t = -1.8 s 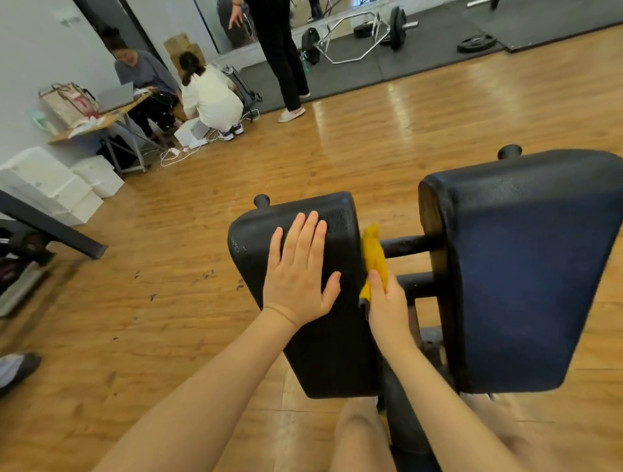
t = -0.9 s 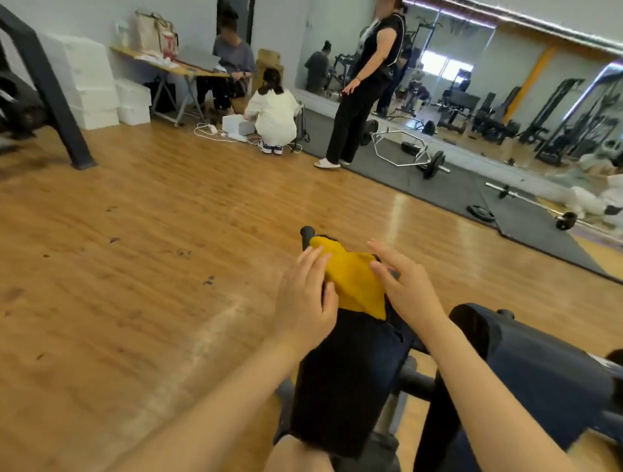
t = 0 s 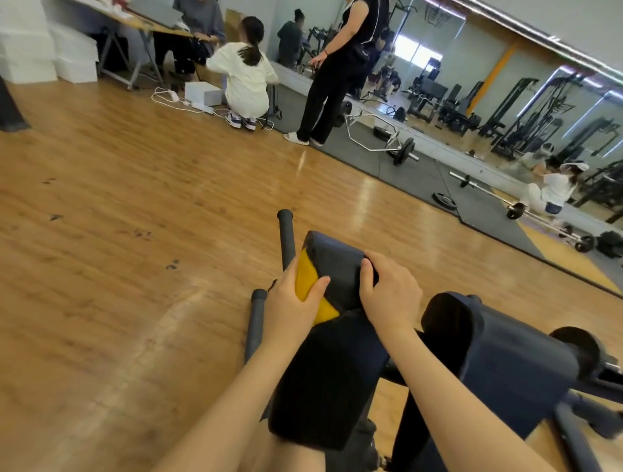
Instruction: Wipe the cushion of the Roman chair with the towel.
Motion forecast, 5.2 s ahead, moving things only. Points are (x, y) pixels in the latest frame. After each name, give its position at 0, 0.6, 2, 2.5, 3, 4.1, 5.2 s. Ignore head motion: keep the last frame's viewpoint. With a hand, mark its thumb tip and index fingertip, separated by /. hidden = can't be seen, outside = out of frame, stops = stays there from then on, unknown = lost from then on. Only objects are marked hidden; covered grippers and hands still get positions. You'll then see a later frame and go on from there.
yellow towel with black trim: (311, 287) (311, 255) (286, 367) (259, 354) (329, 268) (326, 291) (377, 297)
left hand: (329, 276)/(302, 254) (336, 248)/(313, 244) (314, 368)/(297, 340) (266, 330)/(274, 333) (373, 311)/(362, 267) (322, 334)/(321, 242) (350, 326)/(338, 243)
right hand: (367, 259)/(366, 253) (371, 263)/(367, 254) (373, 263)/(368, 256) (373, 263)/(368, 258) (443, 274)/(435, 256) (318, 308)/(338, 263) (349, 293)/(369, 252)

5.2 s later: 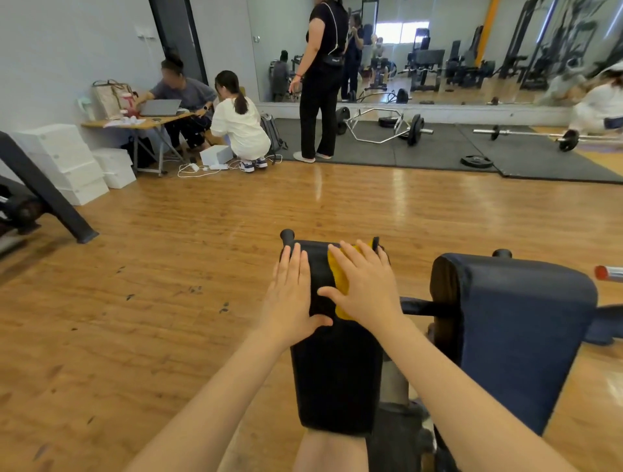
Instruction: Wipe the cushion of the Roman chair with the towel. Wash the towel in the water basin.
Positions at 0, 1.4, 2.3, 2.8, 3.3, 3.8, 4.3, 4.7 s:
yellow towel with black trim: (349, 279) (374, 268) outside hidden hidden hidden hidden hidden
left hand: (335, 312)/(299, 244) (330, 315)/(298, 246) outside outside unknown
right hand: (321, 284)/(331, 243) (370, 281)/(369, 251) outside unknown

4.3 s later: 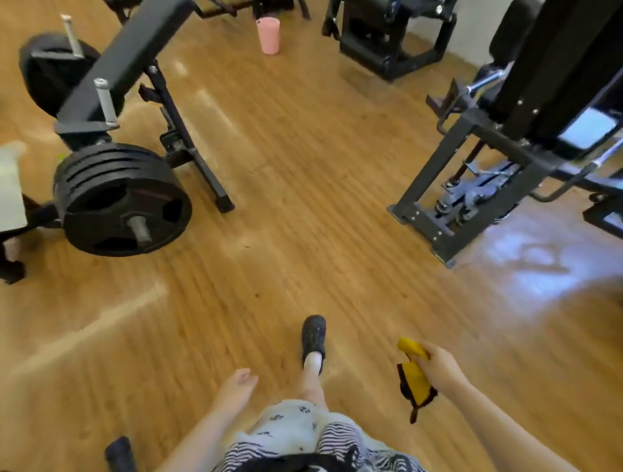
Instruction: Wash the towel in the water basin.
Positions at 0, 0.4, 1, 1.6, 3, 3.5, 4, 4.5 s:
yellow towel with black trim: (415, 375) (407, 222) (379, 93) (336, 20) outside outside outside outside
left hand: (256, 375)/(251, 371) (279, 194)/(277, 201) (291, 94)/(290, 101) (272, 18)/(276, 20) outside outside outside outside
right hand: (414, 353)/(411, 350) (403, 207)/(401, 211) (376, 84)/(373, 91) (337, 15)/(334, 17) outside outside outside outside

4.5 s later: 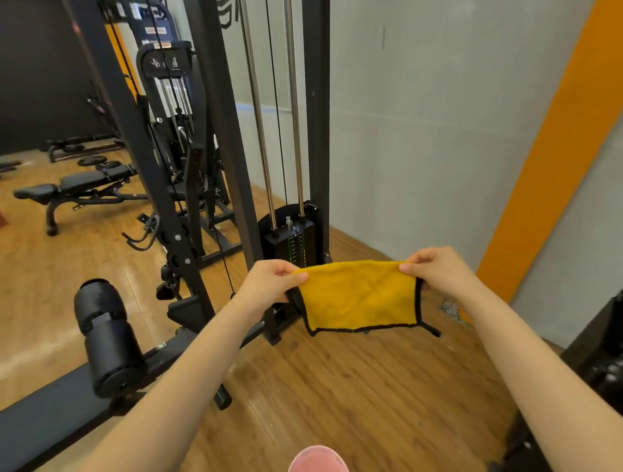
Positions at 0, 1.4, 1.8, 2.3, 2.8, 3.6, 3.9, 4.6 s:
yellow towel with black trim: (360, 296) (331, 324) (343, 328) (339, 325) (332, 323) (331, 299) (336, 307) (343, 282)
left hand: (306, 271)/(308, 274) (344, 266)/(343, 258) (337, 281)/(345, 286) (321, 279)/(337, 286) (327, 282)/(326, 274) (329, 254)/(338, 256) (315, 265)/(324, 269) (317, 252)/(332, 251)
right hand: (395, 263)/(399, 269) (343, 276)/(341, 275) (342, 278)/(334, 252) (344, 274)/(347, 275) (348, 269)/(348, 269) (352, 267)/(332, 255) (358, 247)/(347, 249) (366, 262)/(344, 264)

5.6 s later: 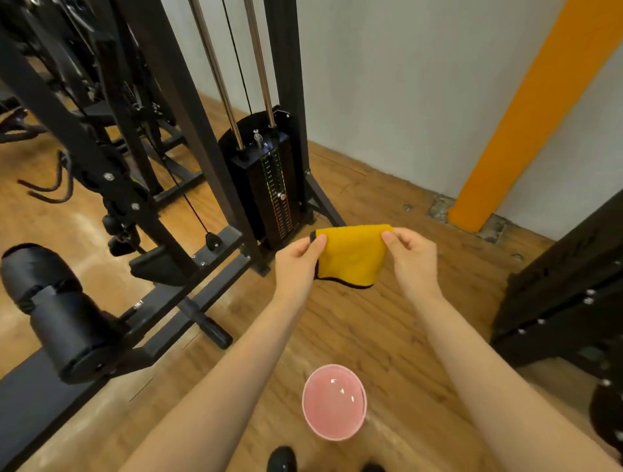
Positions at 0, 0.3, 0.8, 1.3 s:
yellow towel with black trim: (351, 255) (334, 296) (332, 364) (333, 369)
left hand: (328, 229)/(324, 243) (316, 285)/(318, 277) (323, 354)/(319, 351) (326, 359)/(325, 355)
right hand: (384, 231)/(377, 228) (349, 287)/(352, 271) (345, 356)/(347, 351) (342, 364)/(339, 356)

